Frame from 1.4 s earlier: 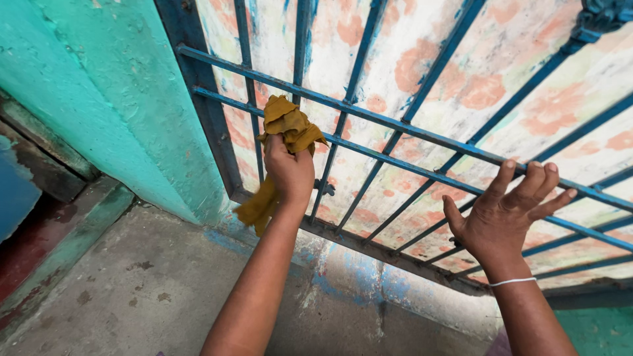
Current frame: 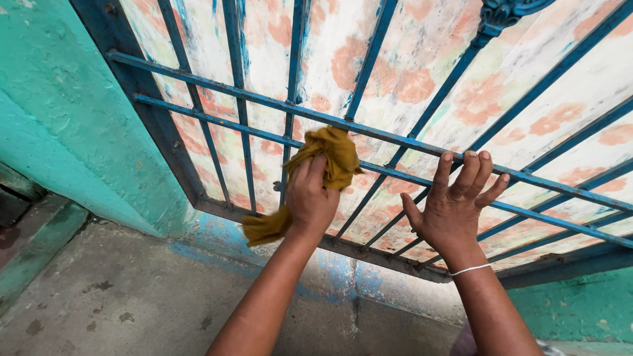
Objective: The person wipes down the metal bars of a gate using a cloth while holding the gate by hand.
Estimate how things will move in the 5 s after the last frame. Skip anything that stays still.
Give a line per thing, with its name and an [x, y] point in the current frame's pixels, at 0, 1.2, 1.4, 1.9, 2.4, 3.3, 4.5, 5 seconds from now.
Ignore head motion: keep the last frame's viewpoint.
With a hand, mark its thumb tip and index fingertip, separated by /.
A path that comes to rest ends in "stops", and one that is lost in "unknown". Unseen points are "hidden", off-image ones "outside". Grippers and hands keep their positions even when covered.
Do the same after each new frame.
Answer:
mustard yellow cloth: [318, 170] [360, 174] [356, 178] [462, 177] [403, 205] [468, 83] hidden [465, 99]
left hand: [325, 181]/[322, 157] [363, 168]/[363, 152] [349, 162]/[347, 145] [348, 208]/[336, 200] [331, 167]/[325, 114] [327, 161]/[336, 110] [329, 162]/[338, 112] [324, 159]/[333, 110]
right hand: [405, 196]/[447, 155] [385, 208]/[435, 175] [350, 246]/[366, 204] [453, 181]/[543, 148] [403, 164]/[432, 140] [515, 33]/outside unknown

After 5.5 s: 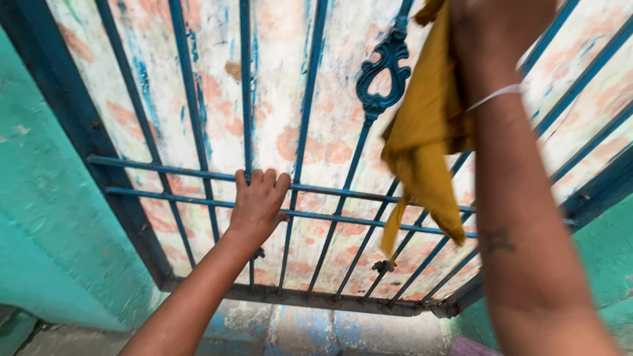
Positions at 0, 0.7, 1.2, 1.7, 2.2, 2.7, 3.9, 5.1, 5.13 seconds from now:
mustard yellow cloth: [427, 114] [471, 184] [507, 109] [471, 203] [562, 100] [570, 107] [517, 153] outside [629, 126]
left hand: [285, 217]/[285, 180] [286, 215]/[287, 177] [288, 219]/[287, 182] [295, 195]/[283, 149] [314, 80]/[302, 97] [300, 89]/[295, 104] [306, 92]/[304, 103] [303, 100]/[300, 109] [303, 102]/[300, 109]
right hand: outside [483, 140]/[517, 93] [521, 66]/[549, 37] [483, 173]/[495, 147] outside [594, 51]/[617, 33] [536, 116]/[562, 99] outside outside

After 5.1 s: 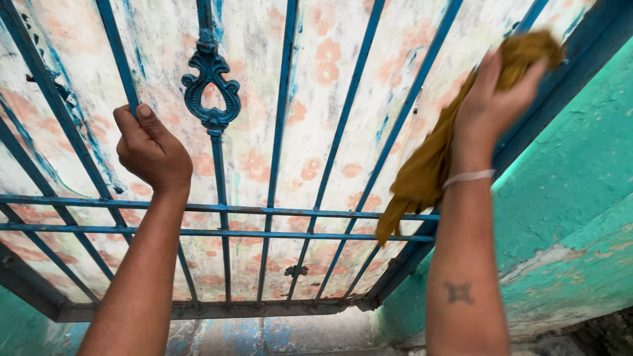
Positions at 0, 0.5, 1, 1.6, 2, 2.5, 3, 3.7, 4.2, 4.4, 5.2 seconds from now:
mustard yellow cloth: [460, 124] [403, 208] [381, 113] [344, 209] [399, 166] [349, 99] [326, 168] [289, 105] [269, 161] [260, 194] [213, 96]
left hand: [140, 109]/[148, 116] [138, 108]/[144, 109] [143, 107]/[147, 109] [139, 109]/[144, 110] [138, 108]/[143, 108] [140, 109]/[145, 111] [139, 110]/[138, 106] [158, 118]/[136, 98] [151, 117]/[136, 105] [153, 117]/[140, 107] [153, 119]/[141, 111]
right hand: [493, 52]/[532, 43] [414, 177]/[443, 177] outside/[464, 5] [360, 168]/[378, 170] [428, 120]/[459, 104] [360, 31]/outside [316, 152]/[335, 138] [276, 15]/outside [263, 138]/[270, 120] [255, 191]/[259, 177] [185, 75]/[200, 47]

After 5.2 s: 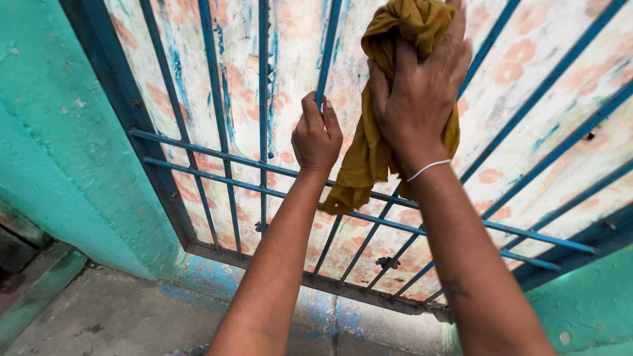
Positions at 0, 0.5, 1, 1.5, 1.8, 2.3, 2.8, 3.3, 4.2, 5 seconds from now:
left hand: [327, 104]/[318, 96] [264, 163]/[247, 142] [261, 162]/[245, 132] [261, 153]/[247, 127] [256, 107]/[239, 69] [257, 100]/[241, 63] [258, 91]/[235, 47] [249, 77]/[231, 46] [253, 72]/[230, 40] [253, 67]/[234, 30]
right hand: [376, 68]/[399, 42] [387, 83]/[396, 60] [390, 79]/[402, 59] stops

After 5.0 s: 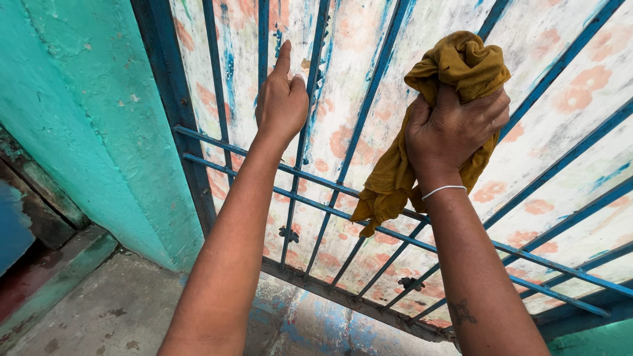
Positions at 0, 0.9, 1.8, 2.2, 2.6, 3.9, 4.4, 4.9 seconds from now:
mustard yellow cloth: [438, 119] [430, 127] [439, 111] [448, 138] [479, 124] outside [590, 256] outside
left hand: [296, 76]/[282, 39] [313, 130]/[308, 135] [313, 133]/[307, 141] [316, 137]/[308, 143] [312, 134]/[306, 144] [310, 136]/[302, 148] stops
right hand: [430, 97]/[444, 78] [424, 103]/[435, 81] [464, 61]/[470, 45] [466, 126]/[476, 102] [552, 34]/[581, 48] outside [585, 258]/[584, 245] outside

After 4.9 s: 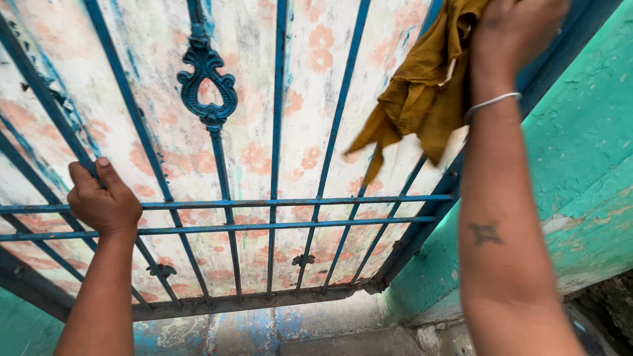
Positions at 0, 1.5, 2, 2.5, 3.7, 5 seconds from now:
mustard yellow cloth: [430, 79] [537, 90] [440, 206] [454, 171] [446, 187] [424, 216]
left hand: [100, 161]/[105, 176] [323, 175]/[309, 182] [324, 177]/[309, 190] stops
right hand: outside [540, 84]/[532, 77] [458, 186]/[459, 184] [479, 144]/[494, 130] [491, 162]/[494, 154] [385, 212]/[411, 194]

